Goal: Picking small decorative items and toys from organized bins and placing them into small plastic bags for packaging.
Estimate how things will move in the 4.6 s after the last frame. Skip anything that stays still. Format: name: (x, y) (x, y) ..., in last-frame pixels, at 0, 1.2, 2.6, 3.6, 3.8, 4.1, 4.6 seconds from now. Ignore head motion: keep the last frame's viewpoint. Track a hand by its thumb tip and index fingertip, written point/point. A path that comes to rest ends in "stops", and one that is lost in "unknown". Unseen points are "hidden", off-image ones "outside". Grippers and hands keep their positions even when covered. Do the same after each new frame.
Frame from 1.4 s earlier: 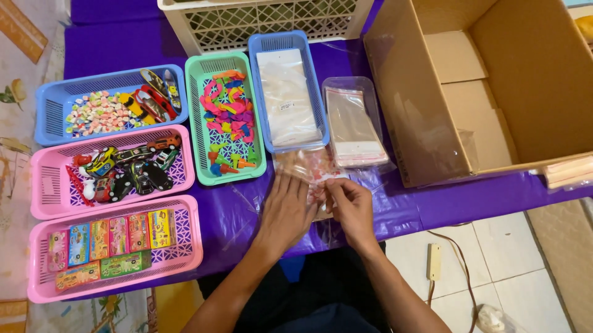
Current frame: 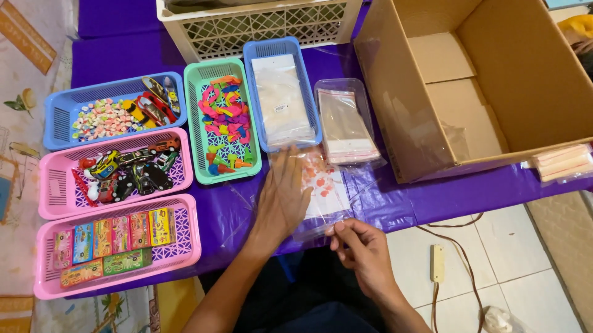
clear plastic bag with white header: (310, 196) (317, 193) (288, 217) (284, 218) (284, 218) (284, 218) (263, 219)
left hand: (309, 188)/(300, 156) (287, 172)/(278, 175) (235, 212)/(253, 206) (267, 228)/(260, 210) (265, 231)/(259, 213) (255, 231)/(251, 214) (208, 238)/(205, 222)
right hand: (336, 224)/(328, 234) (364, 240)/(367, 245) (320, 214)/(328, 197) (322, 207)/(324, 196) (318, 210)/(319, 199) (300, 214)/(298, 204) (254, 220)/(248, 209)

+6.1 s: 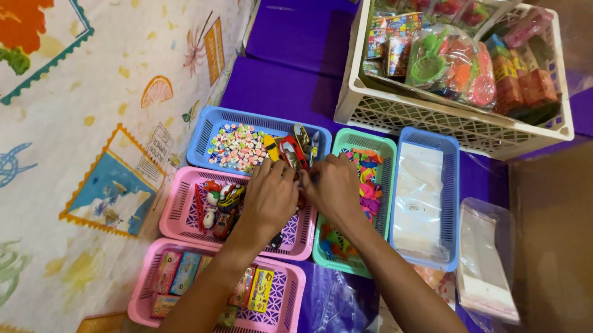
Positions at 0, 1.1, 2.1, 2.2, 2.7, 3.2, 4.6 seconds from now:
red toy finger skateboard: (291, 156) (300, 169) outside outside outside outside outside
left hand: (296, 182)/(294, 173) (294, 157)/(295, 162) outside outside outside outside outside
right hand: (302, 175)/(312, 179) (315, 185)/(318, 191) outside outside outside outside outside

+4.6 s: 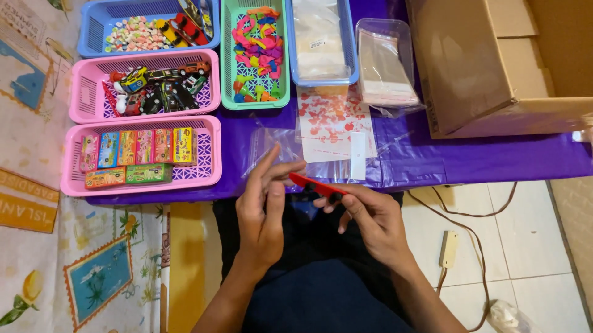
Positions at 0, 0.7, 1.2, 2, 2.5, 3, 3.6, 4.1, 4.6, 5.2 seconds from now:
red toy finger skateboard: (318, 187) (320, 193) (320, 200) (322, 201) (319, 217) (322, 226) (326, 216) (302, 203) (305, 221) (323, 202)
left hand: (276, 183)/(278, 147) (303, 197)/(301, 186) (316, 209)/(312, 192) (312, 206)/(310, 187) (295, 187)/(308, 175) (310, 191)/(338, 191) (314, 196)/(340, 184) (294, 184)/(320, 170) (323, 196)/(336, 216) (293, 190)/(313, 187)
right hand: (343, 195)/(324, 187) (342, 210)/(330, 184) (320, 214)/(315, 193) (326, 212)/(325, 189) (326, 242)/(334, 216) (319, 242)/(331, 235) (327, 228)/(340, 223) (288, 252)/(301, 218) (334, 202)/(336, 193) (359, 201)/(357, 197)

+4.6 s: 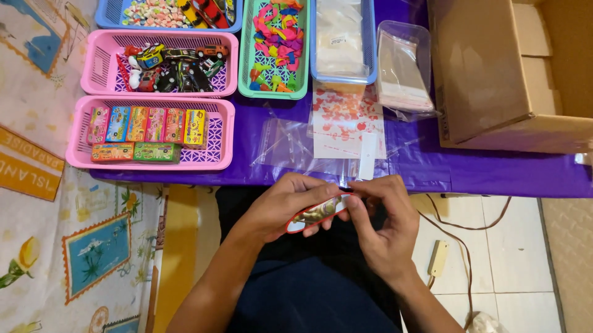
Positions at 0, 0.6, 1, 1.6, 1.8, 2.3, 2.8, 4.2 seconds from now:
red toy finger skateboard: (318, 213) (337, 196) (323, 211) (329, 208) (331, 206) (327, 201) (306, 181) (317, 198)
left hand: (339, 190)/(347, 211) (310, 180)/(328, 180) (306, 168)/(335, 187) (323, 199)/(342, 190) (324, 199)/(337, 185) (319, 194)/(332, 180) (297, 174)/(315, 162) (307, 188)/(329, 188)
right hand: (350, 196)/(352, 187) (372, 199)/(370, 194) (323, 249)/(337, 241) (329, 260)/(328, 195) (326, 248)/(327, 172) (314, 238)/(321, 167) (323, 265)/(316, 210) (351, 306)/(311, 234)

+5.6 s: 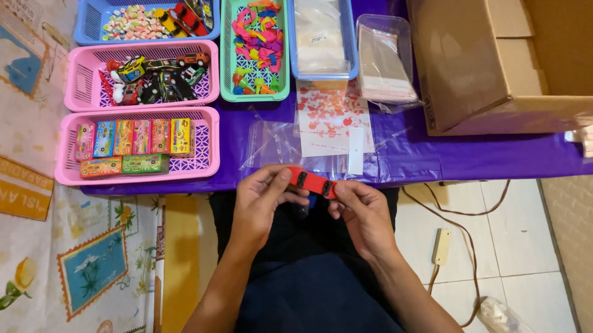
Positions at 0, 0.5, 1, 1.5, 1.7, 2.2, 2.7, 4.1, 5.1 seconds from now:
red toy finger skateboard: (312, 182) (321, 180) (349, 172) (382, 163) (386, 165) (390, 168) (351, 181) (335, 217) (336, 200)
clear plastic bag with white header: (307, 149) (307, 149) (307, 149) (307, 149) (308, 149) (318, 146) (319, 147) (313, 157) (323, 169)
left hand: (286, 171)/(298, 165) (300, 178)/(303, 152) (279, 168)/(287, 144) (267, 161)/(261, 141) (272, 161)/(260, 144) (280, 171)/(275, 148) (283, 152)/(276, 136) (293, 181)/(291, 174) (299, 198)/(299, 187)
right hand: (337, 188)/(329, 187) (344, 190)/(342, 184) (372, 186)/(370, 179) (406, 178)/(402, 171) (409, 180)/(405, 174) (413, 183)/(409, 177) (365, 197)/(367, 186) (351, 220)/(351, 220) (357, 207)/(356, 205)

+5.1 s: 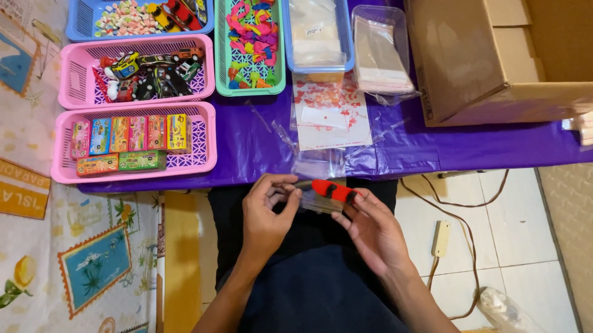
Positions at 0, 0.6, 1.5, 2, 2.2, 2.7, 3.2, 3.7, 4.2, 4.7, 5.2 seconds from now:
red toy finger skateboard: (335, 191) (341, 191) (346, 185) (349, 187) (364, 194) (352, 206) (350, 208) (342, 203) (334, 201) (331, 190) (316, 207)
clear plastic bag with white header: (321, 161) (322, 161) (321, 162) (324, 160) (322, 164) (326, 164) (324, 166) (325, 165) (331, 171) (325, 176) (313, 184)
left hand: (297, 190)/(297, 179) (301, 189)/(300, 176) (308, 190)/(309, 190) (312, 194)/(311, 195) (319, 193)/(313, 199) (325, 195)/(320, 198) (322, 194)/(317, 196) (327, 201)/(325, 202) (326, 205)/(322, 208) (334, 214)/(321, 209) (307, 179)/(327, 172)
right hand: (355, 198)/(355, 196) (361, 200)/(358, 195) (364, 191)/(360, 184) (367, 193)/(364, 188) (384, 205)/(381, 201) (371, 223)/(363, 219) (363, 226)/(356, 225) (354, 217)/(348, 212) (339, 218)/(334, 213) (337, 216)/(333, 203) (327, 234)/(320, 224)

